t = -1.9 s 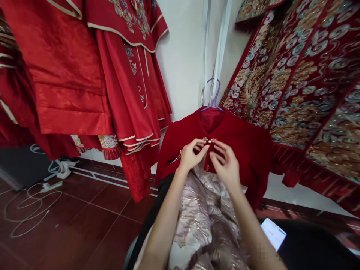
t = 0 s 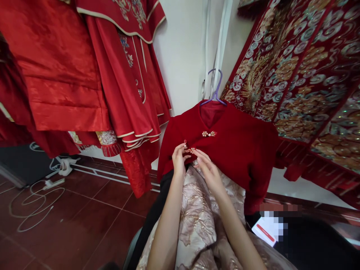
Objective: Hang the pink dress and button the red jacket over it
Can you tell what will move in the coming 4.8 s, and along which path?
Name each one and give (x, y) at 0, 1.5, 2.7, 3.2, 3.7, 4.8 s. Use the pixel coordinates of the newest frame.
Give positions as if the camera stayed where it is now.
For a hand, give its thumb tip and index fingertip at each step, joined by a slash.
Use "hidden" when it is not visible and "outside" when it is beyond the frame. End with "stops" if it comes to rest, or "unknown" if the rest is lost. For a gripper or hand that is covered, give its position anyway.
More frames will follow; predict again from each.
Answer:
left hand: (183, 148)/(185, 145) (183, 150)/(184, 147) (186, 166)/(189, 161) (186, 165)/(187, 163) (189, 166)/(187, 159) (189, 170)/(189, 168)
right hand: (199, 159)/(193, 151) (195, 179)/(192, 169) (214, 164)/(215, 156) (210, 171)/(208, 169) (188, 172)/(184, 166) (194, 168)/(190, 163)

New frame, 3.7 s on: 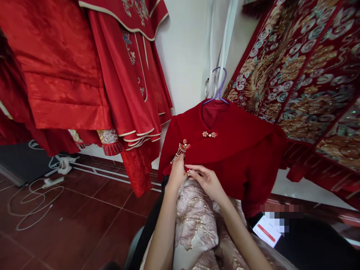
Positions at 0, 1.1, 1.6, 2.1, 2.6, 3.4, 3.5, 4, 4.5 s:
left hand: (190, 166)/(189, 158) (191, 170)/(191, 167) (188, 170)/(191, 169) (186, 168)/(189, 165) (188, 172)/(188, 167) (190, 171)/(191, 170) (191, 171)/(191, 169) (188, 146)/(191, 145) (190, 145)/(190, 146)
right hand: (191, 172)/(186, 166) (196, 167)/(193, 163) (194, 169)/(192, 166) (199, 166)/(198, 166) (201, 168)/(201, 167) (194, 172)/(196, 169) (196, 173)/(197, 170) (206, 175)/(207, 175) (204, 177)/(204, 176)

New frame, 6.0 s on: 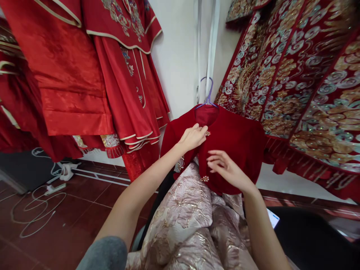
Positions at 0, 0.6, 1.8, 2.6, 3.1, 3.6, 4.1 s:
red velvet jacket: (215, 146) (217, 144) (172, 163) (167, 179) stops
pink brocade dress: (194, 218) (194, 218) (194, 218) (203, 202) (202, 205) (202, 208) (201, 209)
left hand: (205, 135)/(205, 133) (191, 135)/(192, 117) (166, 163)/(166, 164) (177, 126)/(174, 126) (166, 137)/(163, 138) (193, 141)/(189, 140) (195, 142)/(190, 142)
right hand: (210, 163)/(210, 153) (221, 133)/(227, 112) (251, 155)/(252, 153) (253, 123)/(249, 119) (257, 128)/(255, 125) unknown

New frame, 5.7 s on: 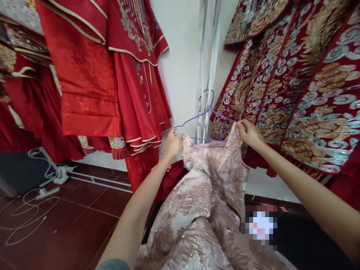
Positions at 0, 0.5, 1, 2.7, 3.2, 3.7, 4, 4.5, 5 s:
red velvet jacket: (172, 180) (172, 180) (172, 180) (180, 162) (180, 161) (180, 159) (182, 155) (218, 133) (225, 129)
left hand: (180, 136)/(181, 138) (166, 136)/(167, 136) (183, 123)/(184, 125) (186, 143)/(188, 143) (186, 145)/(185, 147) (182, 140)/(179, 143) (180, 138)/(179, 138) (175, 123)/(175, 122) (175, 127)/(173, 123)

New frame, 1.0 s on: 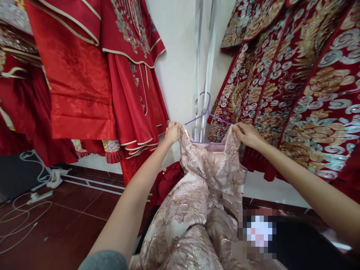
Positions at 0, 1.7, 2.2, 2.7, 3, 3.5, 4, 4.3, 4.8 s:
red velvet jacket: (167, 181) (175, 167) (175, 166) (175, 164) (177, 160) (212, 139) (219, 136) stops
left hand: (179, 126)/(181, 129) (183, 146)/(184, 146) (182, 149)/(181, 150) (179, 144)/(176, 147) (177, 141)/(175, 142) (172, 126)/(171, 125) (170, 131)/(169, 126) (172, 134)/(171, 130) (181, 129)/(179, 128)

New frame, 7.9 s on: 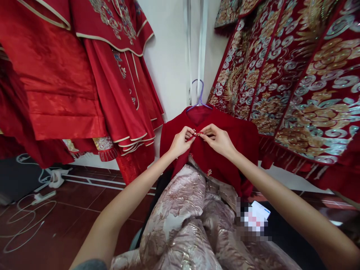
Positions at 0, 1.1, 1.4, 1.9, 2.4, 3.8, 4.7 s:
red velvet jacket: (210, 145) (210, 144) (210, 144) (210, 142) (209, 142) (203, 143) (202, 143)
left hand: (195, 138)/(194, 134) (198, 136)/(198, 135) (200, 137)/(201, 134) (200, 137)/(200, 136) (193, 146)/(199, 155) (183, 153)/(179, 146) (180, 149)/(181, 147)
right hand: (201, 135)/(202, 133) (201, 134)/(203, 128) (202, 136)/(205, 128) (209, 155)/(208, 145) (208, 158)/(210, 154) (186, 148)/(184, 147) (185, 147)/(182, 146)

